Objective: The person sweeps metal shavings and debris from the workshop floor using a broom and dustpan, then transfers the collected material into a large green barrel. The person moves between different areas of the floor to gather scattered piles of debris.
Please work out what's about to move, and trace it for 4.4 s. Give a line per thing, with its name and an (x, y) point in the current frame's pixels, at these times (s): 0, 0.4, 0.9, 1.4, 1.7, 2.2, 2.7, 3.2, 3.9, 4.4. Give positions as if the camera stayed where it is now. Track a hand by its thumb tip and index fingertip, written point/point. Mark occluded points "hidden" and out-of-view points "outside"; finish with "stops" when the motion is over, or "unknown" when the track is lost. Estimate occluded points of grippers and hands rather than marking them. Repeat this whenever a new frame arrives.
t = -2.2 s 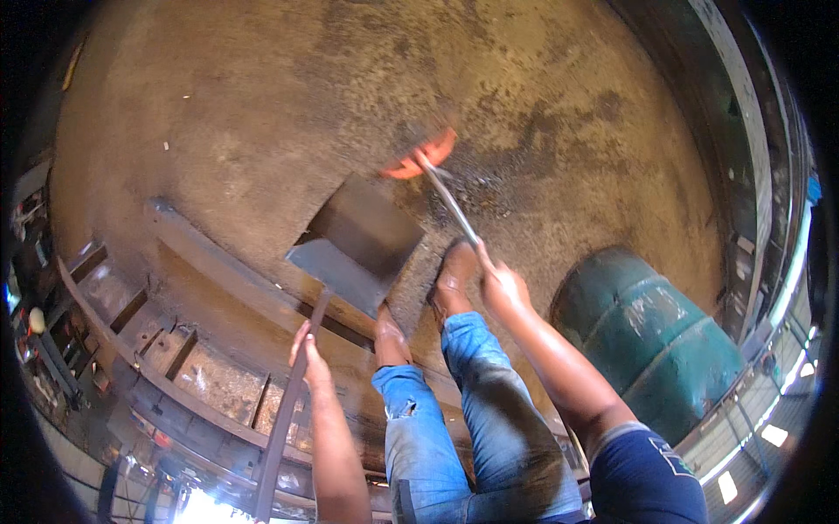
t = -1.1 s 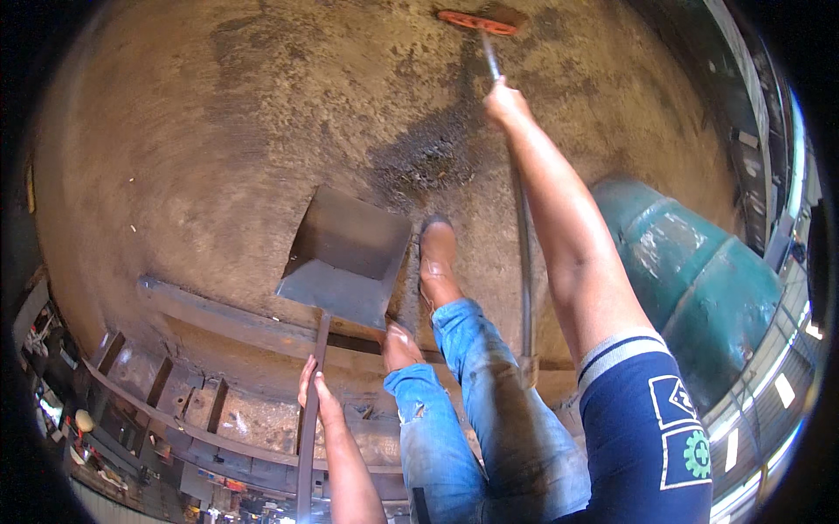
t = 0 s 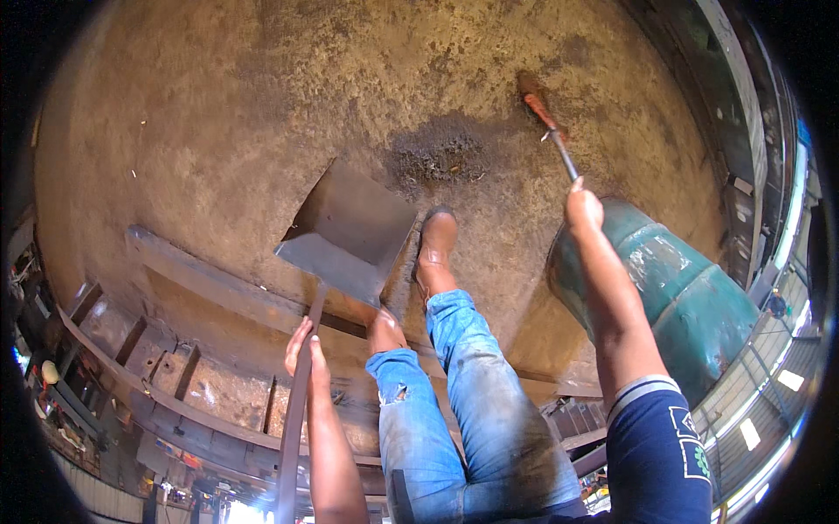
broom with orange head and silver handle: (558, 144) (526, 154) (595, 135) (595, 137) (592, 136) (545, 144) (486, 161) (476, 165) (386, 208) (402, 190)
long-handled metal dustpan: (345, 236) (344, 239) (361, 225) (363, 183) (362, 177) (326, 183) (298, 184) (300, 188) (305, 190) (304, 210)
left hand: (311, 341)/(309, 326) (321, 331)/(317, 316) (330, 319)/(329, 307) (321, 300)/(322, 281) (311, 294)/(312, 275) (272, 280)/(275, 265) (289, 280)/(289, 267) (320, 284)/(313, 268) (387, 272)/(383, 263) (325, 285)/(325, 279)
right hand: (575, 183)/(585, 185) (571, 223)/(569, 216) (613, 155)/(614, 154) (615, 158)/(614, 158) (609, 155)/(608, 155) (558, 169)/(561, 172) (506, 185)/(518, 202) (503, 189)/(518, 207) (435, 252)/(437, 236) (453, 263)/(457, 230)

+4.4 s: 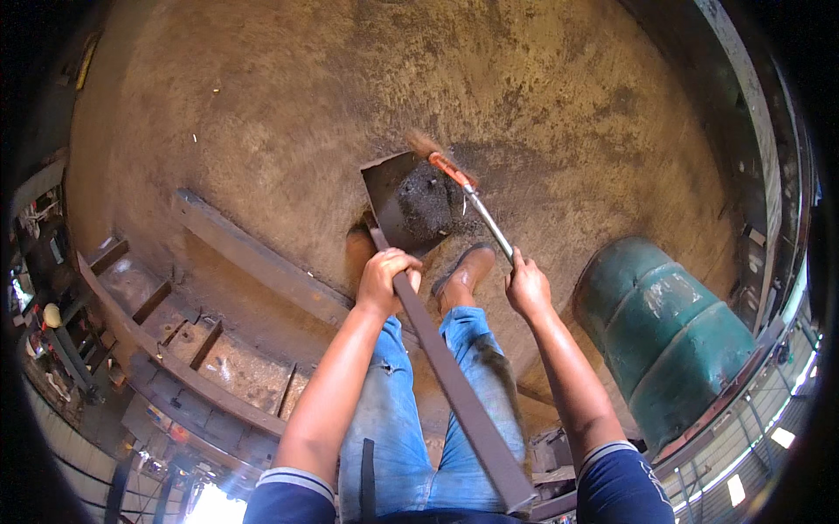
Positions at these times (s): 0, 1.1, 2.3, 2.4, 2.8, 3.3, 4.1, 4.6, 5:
broom with orange head and silver handle: (477, 206) (433, 258) (476, 266) (490, 251) (412, 268) (459, 201) (420, 256) (361, 290) (395, 286)
long-handled metal dustpan: (406, 204) (373, 227) (376, 243) (371, 243) (353, 248) (347, 260) (345, 259) (343, 256) (334, 253)
left hand: (414, 273)/(415, 267) (382, 298)/(383, 297) (332, 304)/(335, 308) (330, 304)/(333, 308) (343, 305)/(343, 307) (321, 320)/(323, 324) (314, 315)/(316, 319) (312, 315)/(315, 314) (279, 304)/(286, 300)
right hand: (512, 275)/(518, 247) (446, 315)/(454, 295) (460, 297)/(474, 286) (476, 276)/(481, 276) (412, 306)/(423, 290) (453, 239)/(467, 221) (421, 299)/(431, 276) (367, 326)/(376, 302) (399, 337)/(407, 313)

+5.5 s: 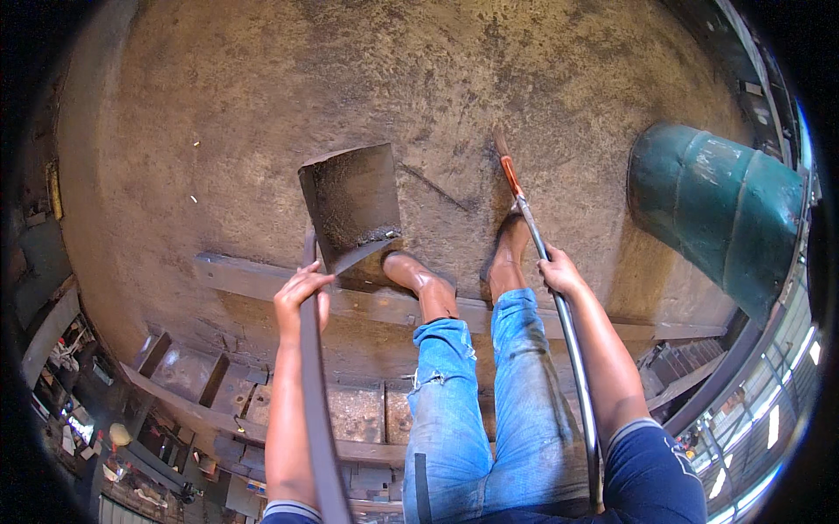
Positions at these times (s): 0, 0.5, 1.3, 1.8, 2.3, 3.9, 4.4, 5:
broom with orange head and silver handle: (535, 233) (428, 240) (409, 243) (417, 255) (440, 254) (587, 380) (567, 385) (580, 380)
long-handled metal dustpan: (350, 207) (348, 204) (329, 223) (320, 230) (315, 230) hidden hidden (789, 243)
left hand: (316, 288)/(328, 278) (304, 276)/(310, 265) (306, 280)/(310, 268) (286, 295)/(291, 283) (285, 289)/(289, 275) unknown
right hand: (540, 264)/(540, 251) (432, 263)/(441, 243) (441, 284)/(439, 261) (445, 291)/(447, 271) (464, 294)/(464, 274) (579, 408)/(576, 404) (533, 413)/(532, 408) (547, 415)/(531, 415)

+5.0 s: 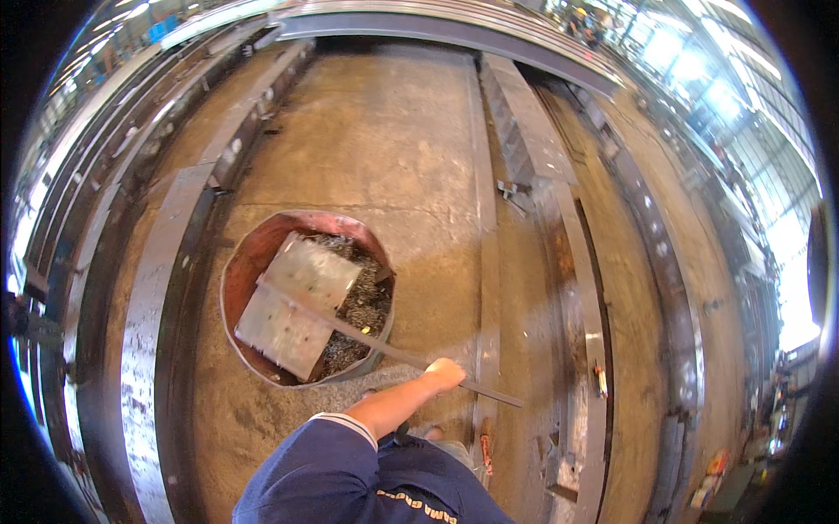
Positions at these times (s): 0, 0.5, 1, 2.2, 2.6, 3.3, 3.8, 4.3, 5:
broom with orange head and silver handle: (486, 453) (521, 455) (505, 382) (423, 382) (385, 413) outside outside outside hidden
long-handled metal dustpan: (298, 307) (312, 298) (305, 325) outside outside outside hidden hidden hidden
left hand: (452, 379)/(451, 379) (422, 392)/(401, 377) (446, 389)/(408, 382) outside outside outside unknown
right hand: (492, 496)/(501, 492) (481, 485)/(497, 482) (489, 439)/(507, 423) (461, 415)/(456, 401) (417, 451)/(419, 436) outside outside outside unknown

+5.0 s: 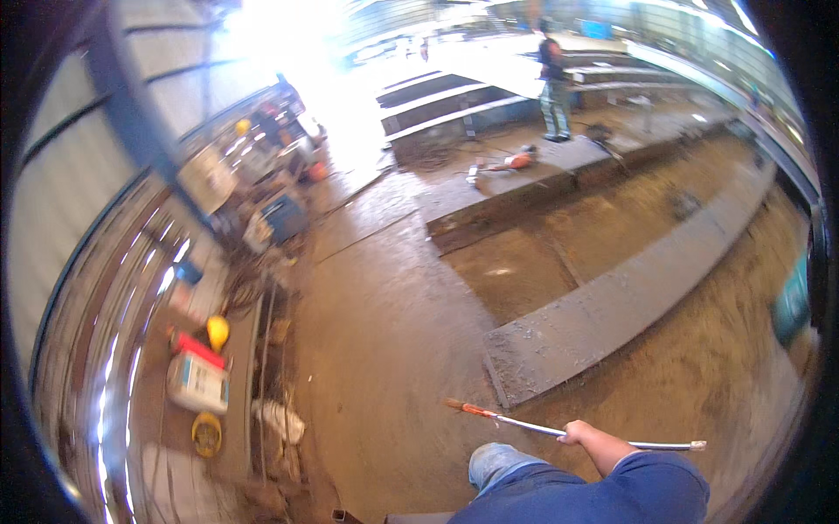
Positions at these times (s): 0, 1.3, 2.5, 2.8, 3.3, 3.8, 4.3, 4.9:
broom with orange head and silver handle: (531, 426) (491, 306) (581, 249) (617, 237) (675, 213) (684, 220) (697, 217) (699, 205)
long-handled metal dustpan: (343, 517) (384, 251) (560, 171) (612, 168) (665, 179) (686, 183) (689, 178) (686, 171)
left hand: (436, 485)/(431, 493) (404, 255)/(399, 258) (554, 170)/(556, 169) (609, 168)/(608, 168) (664, 175)/(658, 179) (686, 188)/(685, 188) (691, 182)/(690, 182) (694, 177)/(692, 176)
right hand: (556, 444)/(565, 438) (477, 333)/(484, 345) (561, 249)/(559, 260) (600, 236)/(599, 246) (666, 206)/(666, 212) (676, 206)/(676, 210) (691, 206)/(692, 210) (690, 195)/(692, 201)

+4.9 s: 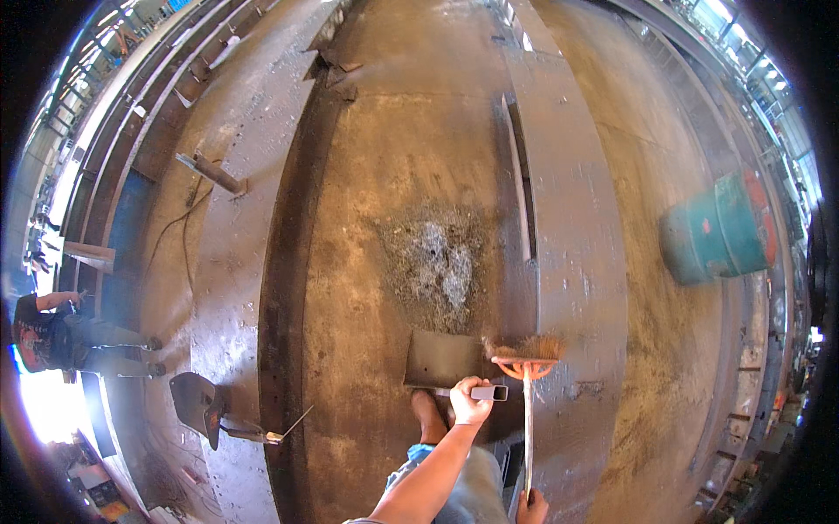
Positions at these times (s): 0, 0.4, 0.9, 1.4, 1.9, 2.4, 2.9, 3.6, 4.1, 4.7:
broom with orange head and silver handle: (528, 403) (529, 406) (542, 394) (516, 424) (501, 381) (516, 409) (526, 357) (532, 329) (517, 269) (477, 201)
long-handled metal dustpan: (443, 363) (410, 352) (399, 363) (400, 360) (397, 349) (399, 305) (441, 315) (436, 300) (415, 255) (415, 228)
left hand: (489, 381)/(483, 387) (475, 369)/(471, 377) (490, 380)/(486, 381) (491, 390)/(490, 379) (490, 413)/(489, 400) (494, 320)/(493, 309) (511, 375)/(503, 371) (518, 361)/(509, 361) (499, 301)/(495, 296) (474, 279)/(464, 280)
right hand: (522, 498)/(530, 491) (527, 488)/(530, 491) (550, 467)/(555, 472) (516, 481)/(522, 487) (518, 476)/(523, 480) (527, 451)/(535, 453) (546, 432)/(551, 436) (557, 404)/(562, 407) (545, 355)/(553, 358) (502, 246)/(508, 236)

